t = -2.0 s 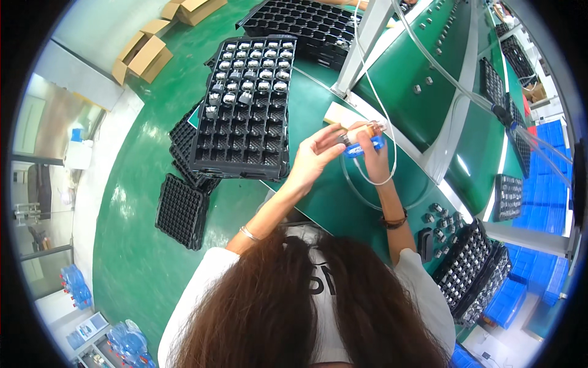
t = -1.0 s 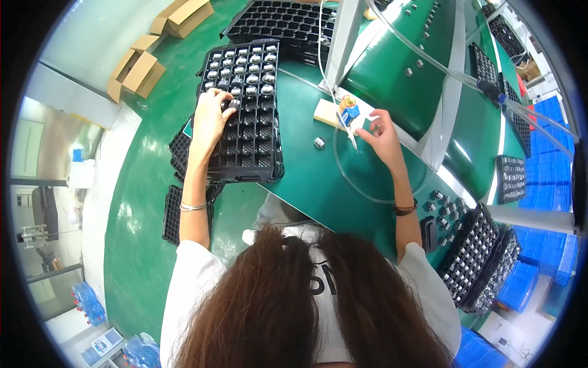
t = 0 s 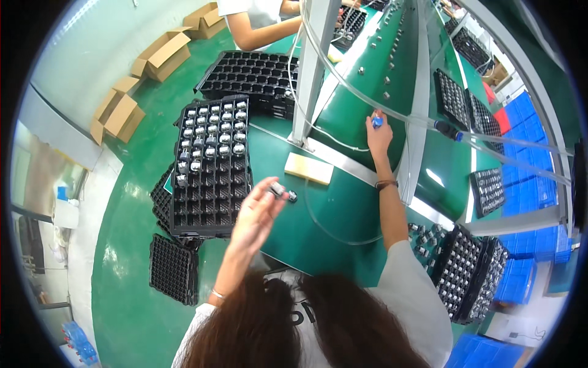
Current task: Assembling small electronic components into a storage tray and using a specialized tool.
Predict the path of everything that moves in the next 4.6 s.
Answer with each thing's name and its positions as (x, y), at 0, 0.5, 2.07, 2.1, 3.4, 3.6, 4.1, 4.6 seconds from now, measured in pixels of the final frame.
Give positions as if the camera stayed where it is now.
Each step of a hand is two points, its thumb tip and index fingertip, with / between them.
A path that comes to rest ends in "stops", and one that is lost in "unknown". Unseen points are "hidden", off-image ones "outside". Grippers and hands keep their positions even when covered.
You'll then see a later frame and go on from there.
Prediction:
blue and orange corded tool: (378, 121) (344, 171) (314, 158) (314, 158) (345, 174) (334, 185) (325, 190) (325, 158)
small silver metal component: (277, 190) (311, 183) hidden hidden (360, 128) stops
small silver metal component: (181, 180) (181, 180) (170, 175) (170, 174) (317, 187) (317, 189) (306, 195) hidden
left hand: (271, 194)/(273, 178) (307, 187)/(309, 178) (172, 177)/(171, 171) (171, 176)/(170, 170) (311, 189)/(315, 180) (313, 192)/(316, 182) (306, 200)/(303, 182) (313, 233)/(318, 225)
right hand: (367, 119)/(377, 114) (343, 158)/(336, 158) (332, 185)/(343, 167) (332, 186)/(342, 167) (343, 160)/(336, 161) (331, 176)/(324, 174) (318, 186)/(313, 182) (312, 161)/(321, 156)

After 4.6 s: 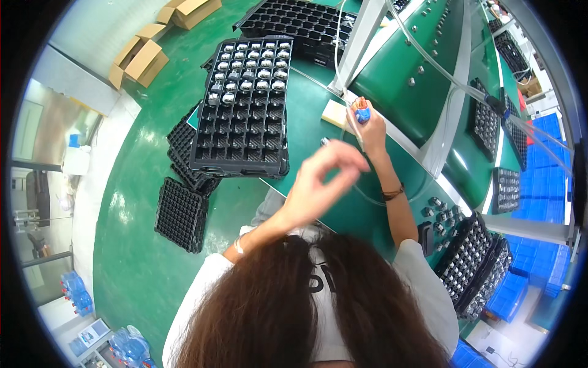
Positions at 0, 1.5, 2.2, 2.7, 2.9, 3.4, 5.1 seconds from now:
blue and orange corded tool: (362, 111) (377, 99) (400, 108) (373, 130) (368, 130) (356, 112) (356, 112)
black tray full of components: (484, 120) (484, 120) (484, 120) (484, 120) (484, 120) (484, 120) (477, 155)
small silver metal component: (228, 98) (224, 92) (351, 124) (354, 131) (350, 131) hidden hidden
left hand: (354, 177)/(360, 168) (220, 95)/(228, 85) (349, 125)/(353, 119) (352, 132)/(354, 124) (347, 132)/(345, 121) (318, 144)/(324, 137) (465, 127)/(464, 126)
right hand: (349, 112)/(358, 109) (366, 95)/(374, 92) (400, 98)/(395, 97) (369, 124)/(366, 119) (363, 124)/(360, 122) (356, 124)/(377, 108) (491, 159)/(488, 160)

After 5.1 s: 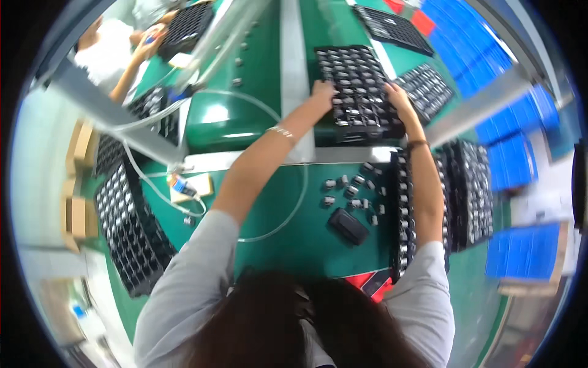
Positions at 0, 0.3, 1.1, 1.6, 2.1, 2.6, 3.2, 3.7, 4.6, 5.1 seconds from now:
blue and orange corded tool: (182, 186) (182, 186) (182, 186) (182, 186) (184, 182) (189, 175) (239, 97) (237, 96) (195, 206) (193, 174)
black tray full of components: (358, 92) (379, 107) (432, 212) (420, 213) stops
small silver metal component: (105, 248) (105, 248) (105, 248) (105, 248) (112, 241) (99, 242) (184, 221) (194, 201) (186, 214) (198, 165)
left hand: (327, 78)/(328, 77) (356, 101)/(340, 93) (425, 232)/(412, 214) (141, 265)/(141, 263) (118, 244)/(112, 237) (107, 248)/(102, 248) (187, 226)/(195, 209) (197, 204)/(204, 192) (192, 220)/(190, 204) (130, 213)/(124, 205)
right hand: (381, 80)/(380, 83) (419, 102)/(413, 102) (462, 220)/(464, 213) (280, 190)/(280, 173) (198, 188)/(200, 160) (191, 182)/(196, 171) (233, 97)/(241, 90) (232, 91)/(242, 81) (190, 195)/(190, 195) (187, 183)/(195, 168)

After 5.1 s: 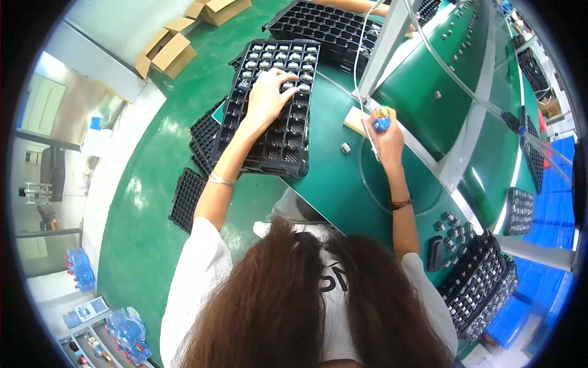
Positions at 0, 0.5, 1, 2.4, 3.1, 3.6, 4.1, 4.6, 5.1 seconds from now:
blue and orange corded tool: (381, 121) (378, 122) (434, 103) (382, 142) (373, 120) (400, 110) (435, 102) (389, 143) (389, 148)
small silver metal component: (400, 121) (424, 103) (440, 90) (431, 94) (431, 94) hidden hidden hidden hidden
small silver metal component: (303, 89) (315, 77) (358, 151) hidden hidden hidden (436, 88) (433, 95) (433, 95)
small silver metal component: (288, 86) (288, 86) (288, 86) (288, 86) (285, 84) (331, 136) (349, 146) (371, 140) (368, 149)
left hand: (295, 90)/(293, 79) (306, 77)/(309, 79) (348, 149)/(357, 146) (355, 153)/(353, 133) (281, 86)/(280, 83) (322, 126)/(329, 128) (344, 142)/(350, 137) (368, 145)/(367, 132) (363, 153)/(364, 137)
right hand: (369, 120)/(382, 116) (379, 139)/(397, 124) (423, 98)/(429, 101) (377, 134)/(374, 132) (382, 147)/(399, 132) (385, 106)/(396, 102) (427, 96)/(438, 97) (390, 133)/(384, 130) (392, 134)/(383, 135)

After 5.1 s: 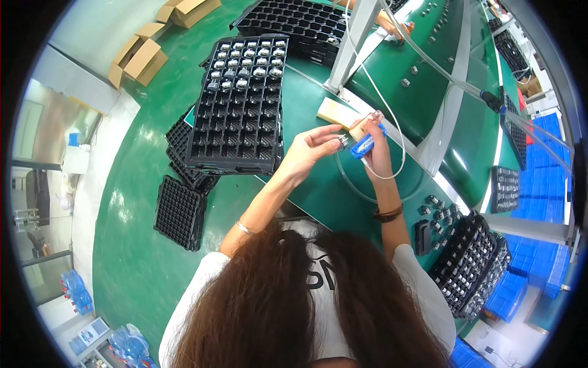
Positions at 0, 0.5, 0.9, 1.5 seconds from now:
blue and orange corded tool: (367, 137) (357, 130) (357, 108) (354, 108)
small silver metal component: (242, 84) (242, 84) (242, 81) (269, 93)
left hand: (339, 144)/(340, 128) (334, 140)/(329, 118) (243, 83)/(243, 73) (262, 88)/(269, 88)
right hand: (369, 122)/(359, 124) (352, 122)/(349, 118) (342, 109)/(357, 102) (345, 116)/(366, 103)

